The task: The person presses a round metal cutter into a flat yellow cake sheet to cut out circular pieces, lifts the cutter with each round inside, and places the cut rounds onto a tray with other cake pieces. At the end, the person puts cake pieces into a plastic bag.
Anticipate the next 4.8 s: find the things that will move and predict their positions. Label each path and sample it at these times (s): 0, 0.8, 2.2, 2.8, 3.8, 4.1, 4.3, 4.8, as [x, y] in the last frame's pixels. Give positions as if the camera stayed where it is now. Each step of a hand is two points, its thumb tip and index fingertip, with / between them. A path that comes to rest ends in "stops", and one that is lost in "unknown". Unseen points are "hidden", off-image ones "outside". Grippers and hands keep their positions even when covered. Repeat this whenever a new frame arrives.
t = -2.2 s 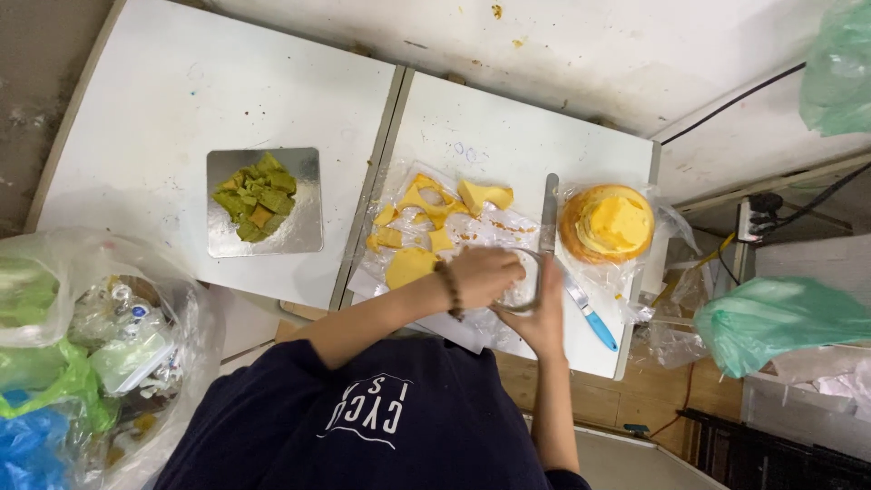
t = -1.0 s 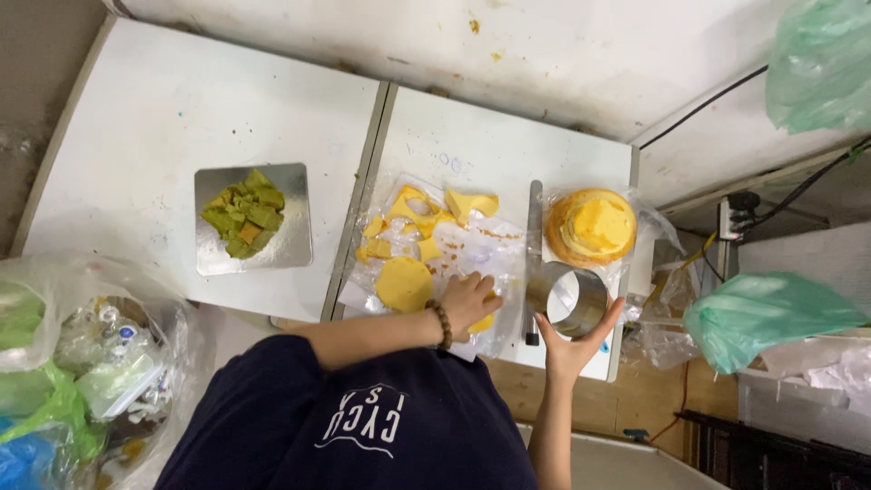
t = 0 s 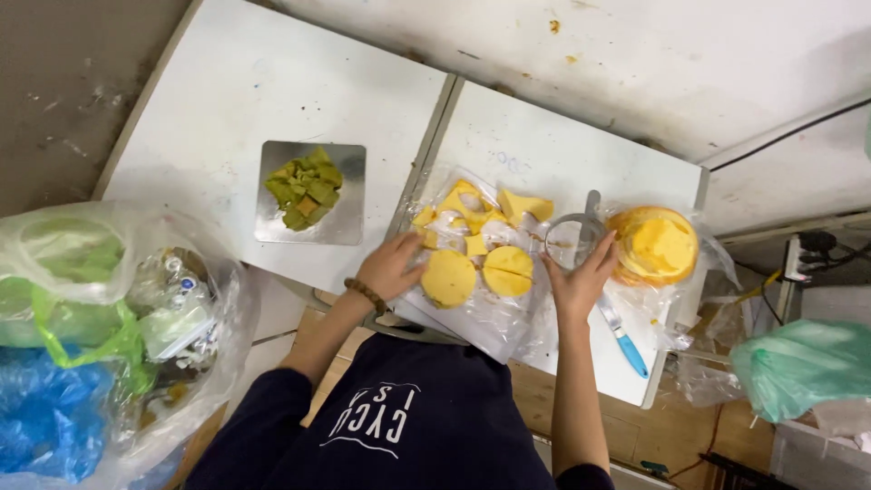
yellow cake round: [448, 276] [480, 273] [521, 282] hidden hidden hidden hidden hidden
yellow cake round: hidden [448, 298] [473, 268] [532, 289] [518, 279] stops
left hand: [425, 270]/[424, 237] [470, 304]/[501, 255] [476, 303]/[465, 222] [505, 312]/[562, 263] [514, 283]/[501, 238] [525, 307]/[525, 251] [501, 274]/[482, 247] [506, 285]/[489, 255]
right hand: [541, 258]/[613, 235] [506, 337]/[515, 321] [475, 339]/[480, 317] [477, 346]/[479, 324] [547, 310]/[560, 291] [554, 317]/[555, 301] [554, 302]/[541, 285] [551, 297]/[535, 278]

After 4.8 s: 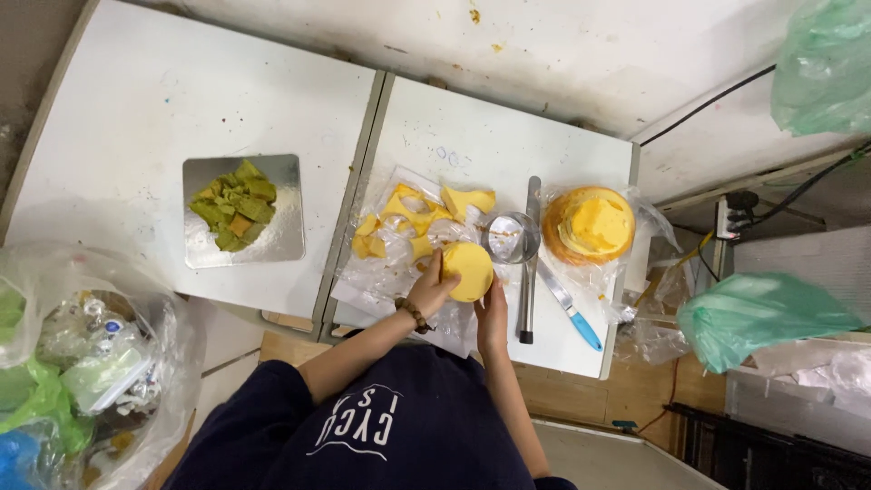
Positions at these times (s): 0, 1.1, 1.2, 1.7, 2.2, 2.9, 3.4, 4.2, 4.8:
bunch of curved yellow cake scraps: [410, 208] [419, 211] [424, 211] [411, 251] [405, 246] [329, 241] [275, 238] stops
bunch of small yellow cake scraps: [367, 238] [367, 238] [367, 238] [367, 238] [367, 238] [367, 238] [379, 241] [299, 203] [290, 195]
left hand: [459, 277]/[439, 248] [440, 217]/[449, 202] [438, 217]/[451, 205] [409, 274]/[428, 236] [400, 267]/[414, 234] [306, 222]/[285, 194] [388, 248]/[395, 228] [331, 198]/[336, 197] [418, 258]/[430, 230]
right hand: [501, 283]/[486, 266] [521, 304]/[521, 291] [521, 305]/[523, 292] [503, 304]/[509, 290] [506, 304]/[516, 289] [505, 308]/[513, 291] [506, 318]/[511, 304] [509, 322]/[514, 308] [506, 329]/[510, 316]

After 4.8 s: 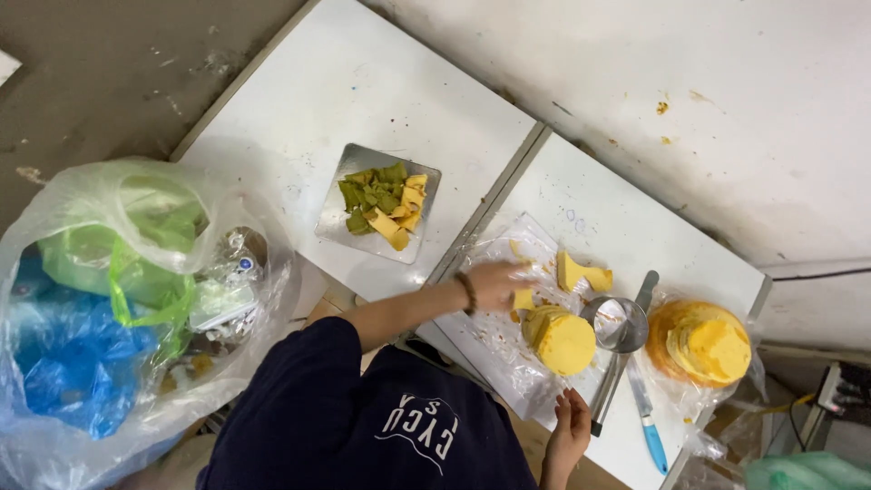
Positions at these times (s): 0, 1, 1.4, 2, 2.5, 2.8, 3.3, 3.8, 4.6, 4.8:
yellow cake round: hidden hidden hidden hidden hidden hidden hidden [527, 324] [535, 348] [515, 361]
yellow cake round: [566, 344] [566, 344] [566, 344] [566, 344] [566, 344] [566, 344] [553, 332] [520, 311] [547, 363] [524, 377]
large yellow cake offcut: [581, 275] [588, 255] [395, 144] [357, 162] [352, 157] [359, 166] stops
left hand: [509, 298]/[532, 277] [571, 257]/[579, 243] [395, 159]/[398, 134] [354, 180]/[361, 159] [376, 177]/[354, 136] [517, 308]/[517, 289] [523, 322]/[527, 306] [502, 290]/[516, 296] [520, 377]/[531, 317] [502, 365]/[526, 326]
right hand: [567, 403]/[573, 392] [562, 413]/[565, 402] [565, 411]/[569, 402] [555, 405]/[558, 397] [557, 403]/[568, 395] [590, 379]/[580, 363] [564, 346]/[563, 336] [564, 334]/[570, 330] [515, 380]/[573, 345] [500, 389]/[546, 351]

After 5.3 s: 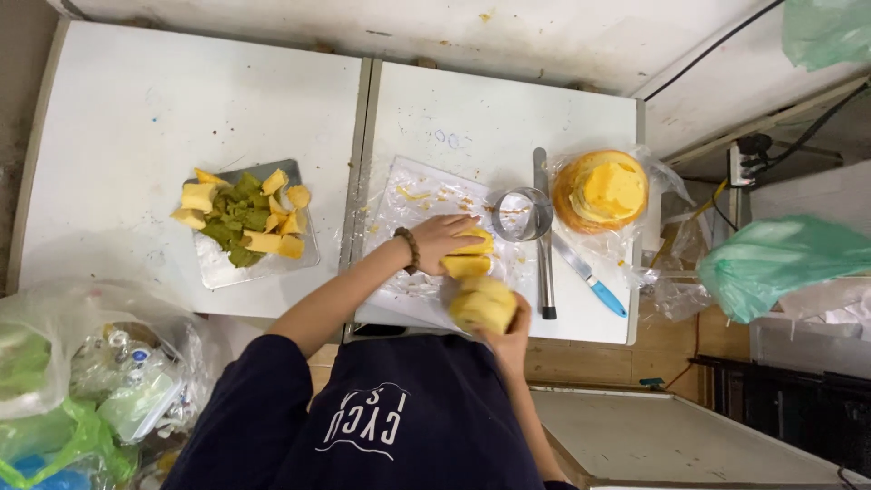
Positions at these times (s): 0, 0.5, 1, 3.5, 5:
round metal cutter: [521, 215] [521, 215] [521, 215] [224, 242] hidden
split yellow cake round: [470, 253] [481, 258] [490, 254] [634, 174] [634, 174]
yellow cake round: [476, 301] [529, 315] [529, 313] [515, 267] [544, 321]
yellow cake round: [487, 310] [543, 334] [543, 330] [540, 276] [564, 338]
left hand: [447, 270]/[486, 242] [457, 283]/[496, 239] [483, 280]/[505, 230] [264, 245]/[188, 233] unknown
right hand: [473, 325]/[504, 294] [551, 345]/[539, 319] [560, 340]/[539, 311] [578, 296]/[549, 264] [593, 323]/[554, 292]

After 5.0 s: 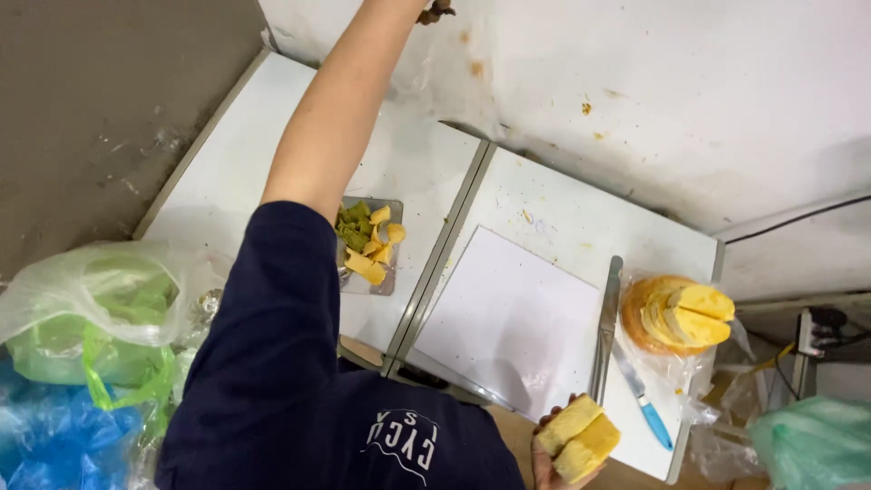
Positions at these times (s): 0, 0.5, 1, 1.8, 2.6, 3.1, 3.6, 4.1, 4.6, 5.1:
split yellow cake round: [702, 314] [702, 314] [702, 314] [702, 314] [702, 314] [693, 311] [684, 322] [530, 358] stops
yellow cake round: [569, 425] [574, 389] [518, 299] [531, 251] [528, 276] stops
yellow cake round: [587, 451] [598, 415] [512, 296] [510, 255] [507, 277] stops
clear plastic bag: hidden [465, 133] [483, 241] [488, 289] [498, 303] [505, 307] [505, 315] [511, 306] [517, 319] [490, 310]
tall stack of yellow cake rounds: [674, 317] [674, 317] [674, 317] [674, 317] [674, 317] [674, 317] [674, 317] [674, 317] [666, 310] [636, 429]
right hand: [619, 445]/[584, 398] [606, 394]/[574, 353] [546, 311]/[534, 289] [501, 257]/[549, 248] [511, 398]/[519, 374] [675, 347]/[686, 265] [658, 362]/[659, 301] [538, 375]/[544, 322] [658, 338]/[667, 284] [662, 437]/[598, 377]

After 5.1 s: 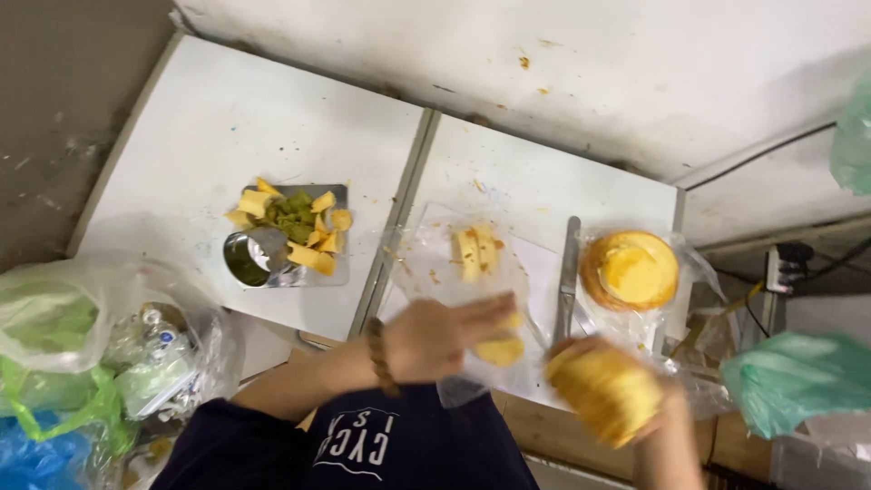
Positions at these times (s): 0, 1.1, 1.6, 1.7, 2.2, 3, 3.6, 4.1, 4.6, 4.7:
tall stack of yellow cake rounds: [604, 391] [425, 253] stops
short stack of yellow cake rounds: [634, 271] [634, 271] [647, 280] [646, 277] [661, 280] [431, 284] [412, 261] [429, 253] stops
left hand: [454, 345]/[509, 310] [450, 380]/[510, 372] [442, 370]/[499, 348] [436, 373]/[495, 351] [430, 373]/[495, 344] [464, 372]/[516, 365] [458, 394]/[518, 388] [461, 387]/[510, 376] [461, 389]/[514, 379] [441, 369]/[500, 354]
right hand: [629, 396]/[570, 345] [428, 268]/[427, 232] [619, 313]/[661, 298] [606, 287]/[676, 274] [656, 267]/[687, 264] [432, 310]/[447, 269] [411, 274]/[425, 233] [455, 325]/[461, 294] [510, 393]/[501, 357] [562, 416]/[556, 400]

